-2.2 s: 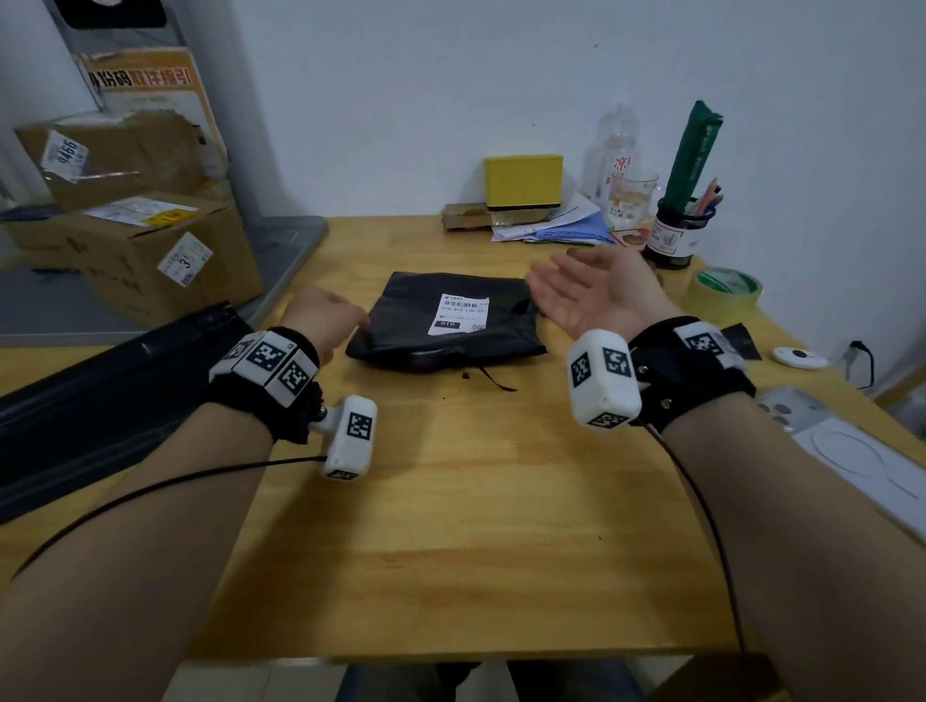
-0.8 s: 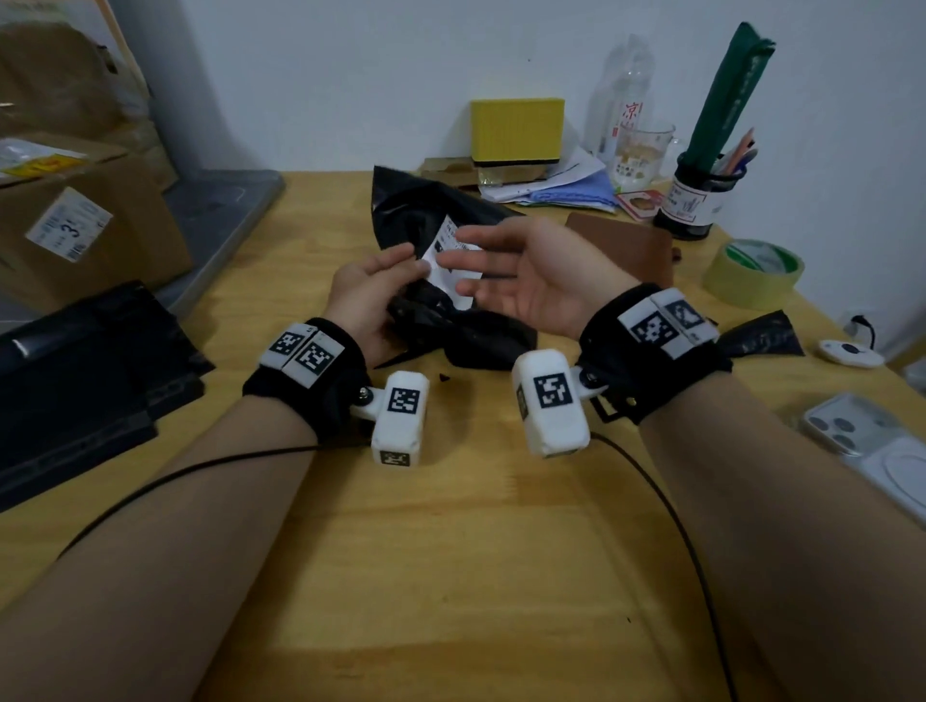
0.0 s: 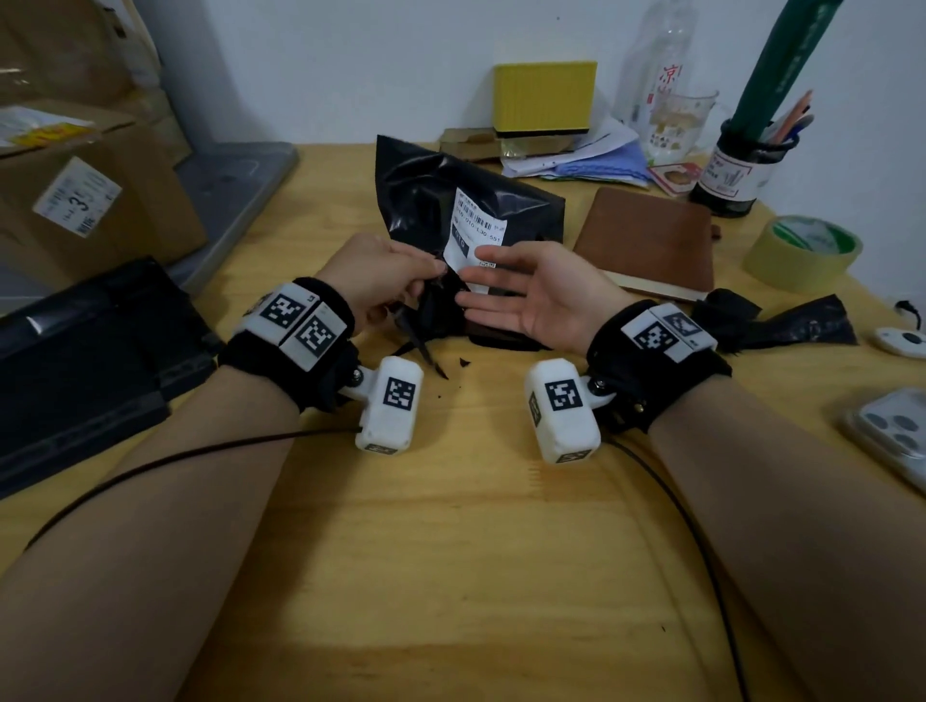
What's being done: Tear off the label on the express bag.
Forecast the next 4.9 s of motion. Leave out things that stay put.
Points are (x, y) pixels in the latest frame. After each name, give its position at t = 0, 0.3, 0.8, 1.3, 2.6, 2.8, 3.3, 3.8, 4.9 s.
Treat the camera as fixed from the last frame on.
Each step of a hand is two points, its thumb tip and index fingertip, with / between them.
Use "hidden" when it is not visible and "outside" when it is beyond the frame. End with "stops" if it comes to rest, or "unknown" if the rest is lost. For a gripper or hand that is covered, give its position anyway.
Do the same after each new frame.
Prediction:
torn black express bag: (470, 239) (480, 212) (555, 163) (519, 242) (538, 190) (542, 189) (543, 190) (540, 193) (546, 187)
white shipping label: (475, 237) (483, 220) (535, 185) (497, 244) (517, 211) stops
left hand: (441, 260)/(441, 264) (443, 242)/(446, 247) (464, 252)/(464, 258) (462, 262)/(463, 268) (452, 255)/(460, 256) (453, 257)/(460, 256) (454, 253)/(460, 254) (450, 253)/(457, 254) (439, 243)/(445, 243)
right hand: (488, 258)/(474, 258) (508, 231)/(494, 222) (506, 223)/(498, 216) (482, 237)/(472, 247) (461, 254)/(460, 254) (465, 253)/(461, 253) (468, 250)/(462, 255) (471, 250)/(469, 260) (487, 244)/(483, 251)

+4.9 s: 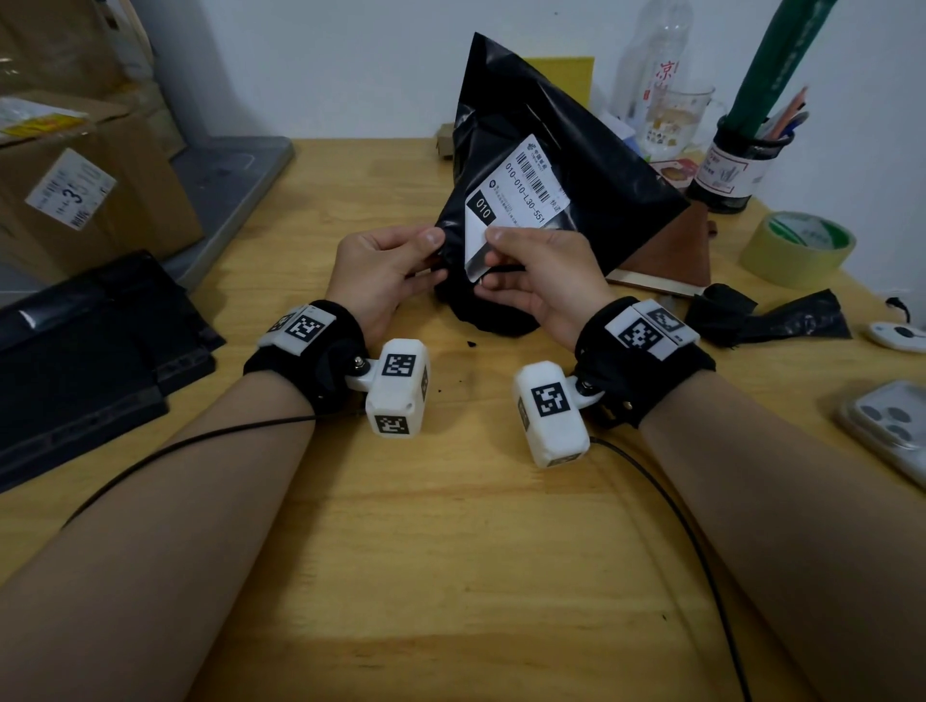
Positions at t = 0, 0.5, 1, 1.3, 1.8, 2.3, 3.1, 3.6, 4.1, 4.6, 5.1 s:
torn black express bag: (546, 181) (540, 184) (534, 187) (531, 187) (528, 188) (524, 190) (514, 188) (501, 185) (487, 178) (480, 173) (472, 175)
left hand: (438, 237)/(444, 237) (433, 236)/(436, 236) (430, 236)/(432, 237) (428, 235)/(431, 236) (427, 237)/(430, 237) (425, 239)/(426, 238) (414, 234)/(412, 234) (405, 231)/(407, 226) (393, 225)/(394, 221) (385, 224)/(386, 221) (376, 223)/(380, 220)
right hand: (486, 238)/(482, 246) (493, 235)/(489, 244) (501, 233)/(495, 239) (502, 232)/(497, 239) (509, 231)/(504, 237) (519, 228)/(512, 235) (534, 225)/(526, 229) (540, 223)/(531, 229) (544, 222)/(536, 226) (553, 221)/(545, 224) (563, 219)/(554, 215)

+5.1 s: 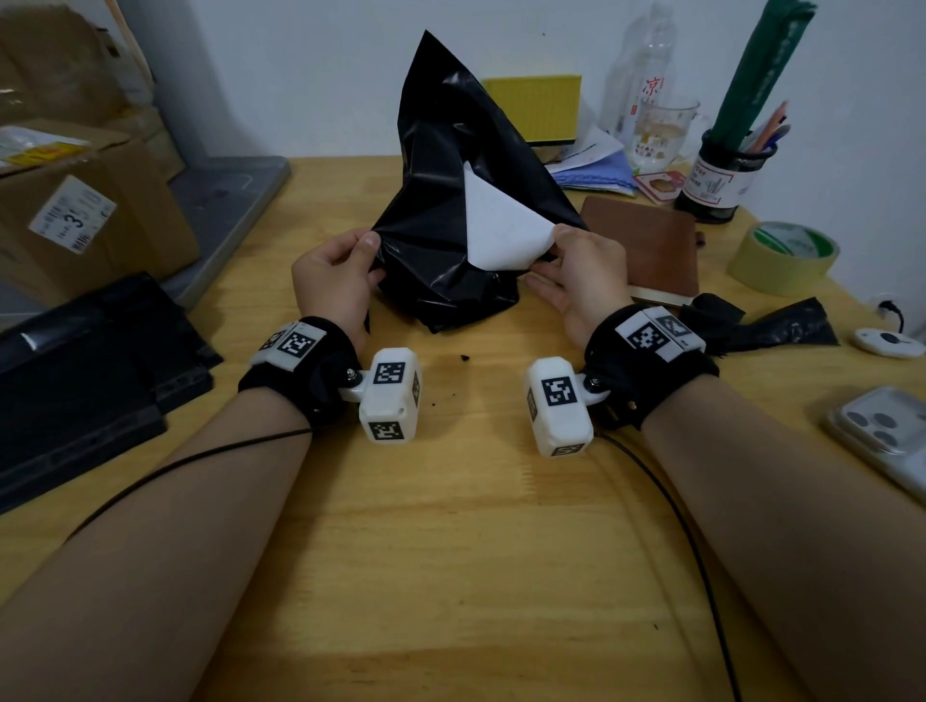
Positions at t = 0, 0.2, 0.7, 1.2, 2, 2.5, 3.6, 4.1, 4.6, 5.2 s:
torn black express bag: (463, 192) (460, 193) (455, 193) (450, 194) (435, 206) (448, 237) (469, 296) stops
white shipping label: (502, 226) (506, 225) (511, 223) (521, 223) (538, 214) (568, 205) (492, 526) (499, 584) (496, 587) (499, 604)
left hand: (370, 241)/(375, 238) (371, 242)/(373, 237) (366, 241)/(371, 235) (364, 240)/(364, 234) (349, 241)/(346, 236) (312, 254)/(317, 224) (441, 522)/(469, 545) (469, 592)/(442, 646) (481, 617)/(422, 562) (456, 491)/(472, 507)
right hand: (553, 234)/(544, 230) (556, 234)/(545, 230) (570, 231)/(554, 226) (582, 229)/(571, 227) (609, 212)/(591, 210) (627, 155)/(604, 151) (539, 602)/(570, 622) (540, 636)/(577, 637) (528, 655)/(596, 623) (538, 517)/(516, 516)

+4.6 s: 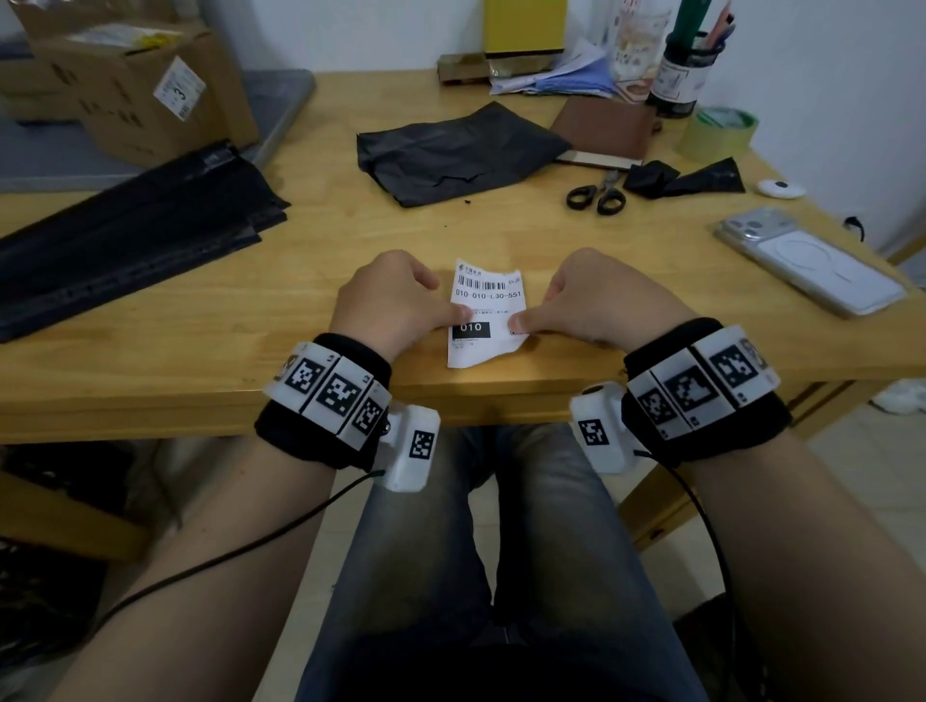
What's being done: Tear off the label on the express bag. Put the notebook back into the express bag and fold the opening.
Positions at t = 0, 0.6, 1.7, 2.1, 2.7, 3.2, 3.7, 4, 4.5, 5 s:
stack of black plastic bags: (142, 234) (142, 234) (142, 234) (124, 256) (308, 224) (330, 221) (329, 229) (326, 223) (328, 218) (329, 209)
left hand: (476, 306)/(441, 287) (462, 220)/(471, 252) (349, 215)/(294, 210) (317, 203)/(294, 213) (424, 152)/(441, 162) (447, 168)/(454, 156) (479, 207)/(459, 198) (471, 222)/(451, 203) (472, 213)/(458, 205) (444, 205)/(453, 208)
right hand: (504, 326)/(546, 321) (509, 237)/(498, 250) (443, 175)/(441, 198) (437, 170)/(434, 192) (441, 173)/(441, 183) (479, 206)/(471, 202) (478, 200)/(466, 206) (481, 200)/(472, 205) (472, 196)/(470, 212) (461, 193)/(485, 206)

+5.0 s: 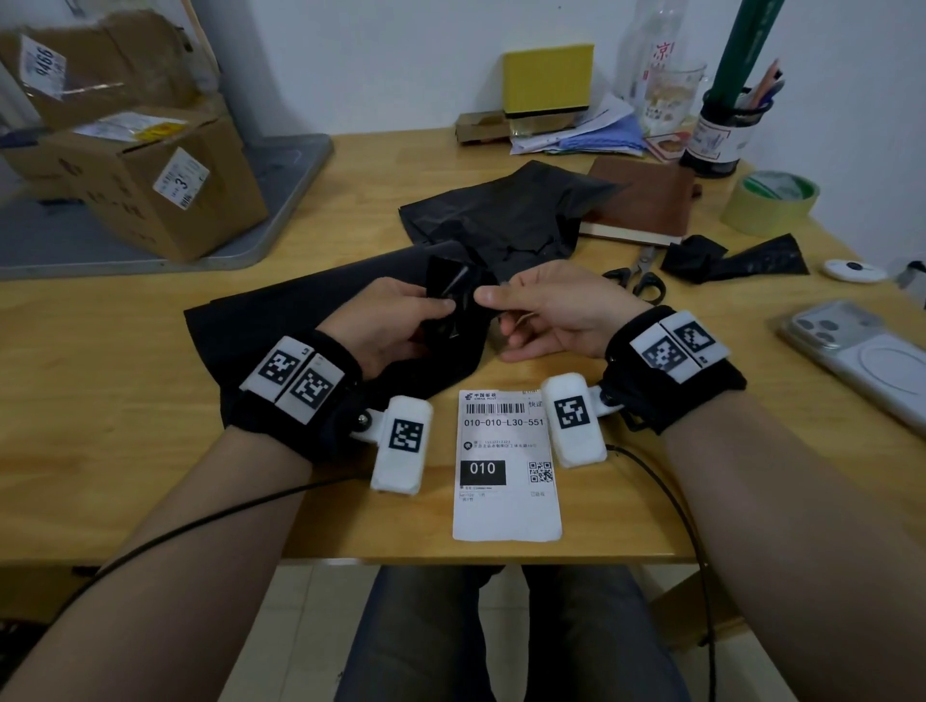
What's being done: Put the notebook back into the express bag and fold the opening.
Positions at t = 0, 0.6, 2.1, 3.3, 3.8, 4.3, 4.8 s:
stack of black plastic bags: (327, 311) (324, 326) (121, 320) (125, 303) (135, 333) stops
flat black express bag: hidden (453, 278) (448, 267) (543, 222) (521, 223) (575, 176) (526, 173)
left hand: (455, 305)/(465, 307) (383, 256)/(390, 264) (252, 188)/(240, 216) (239, 215)/(178, 217) (478, 207)/(479, 101) outside/(524, 2) outside
right hand: (474, 296)/(501, 310) (499, 252)/(518, 260) (570, 123)/(577, 151) (614, 134)/(617, 170) (501, 124)/(528, 161) outside outside

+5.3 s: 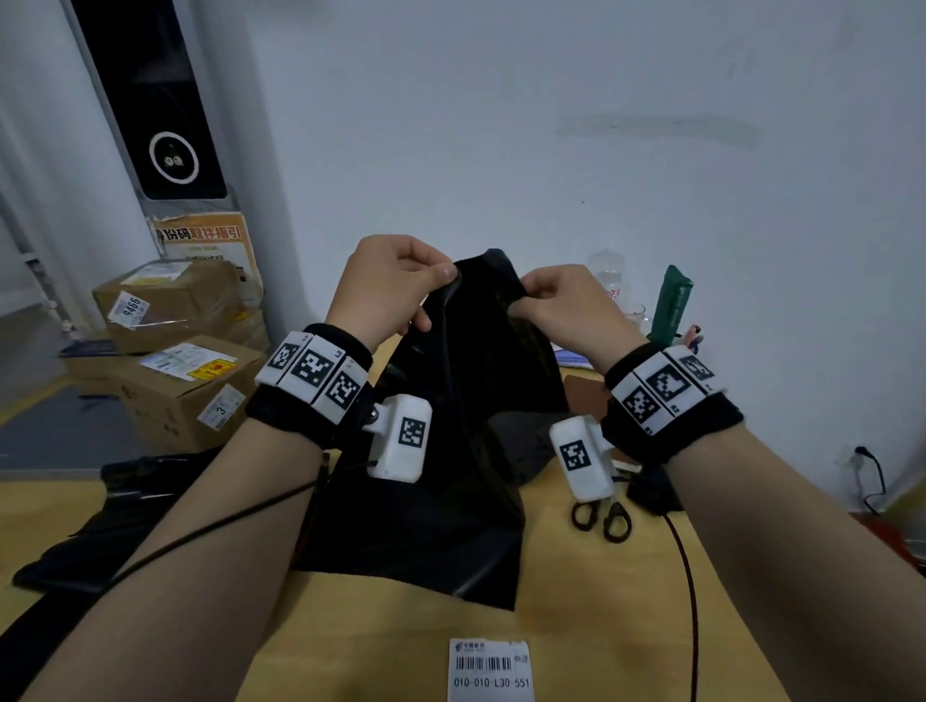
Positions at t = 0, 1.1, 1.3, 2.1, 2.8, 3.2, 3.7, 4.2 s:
torn black express bag: (524, 439) (524, 439) (524, 439) (524, 439) (524, 439) (549, 429) (515, 438) (529, 438)
flat black express bag: (449, 434) (470, 365) (499, 299) (462, 425) (470, 455) (436, 444) (436, 444) (446, 456)
brown leather notebook: (584, 397) (584, 397) (584, 397) (584, 397) (584, 397) (603, 419) (580, 396) (572, 330)
left hand: (452, 266)/(447, 272) (425, 264)/(430, 279) (426, 307)/(434, 338) (416, 470)/(421, 451) (464, 408)/(468, 404) (561, 422)/(556, 426) (541, 416)/(524, 409) (472, 430)/(477, 423)
right hand: (514, 307)/(511, 312) (506, 278)/(500, 288) (550, 270)/(541, 272) (508, 458)/(491, 481) (611, 400)/(599, 398) (613, 415)/(630, 417) (583, 408)/(579, 407) (600, 361)/(593, 350)

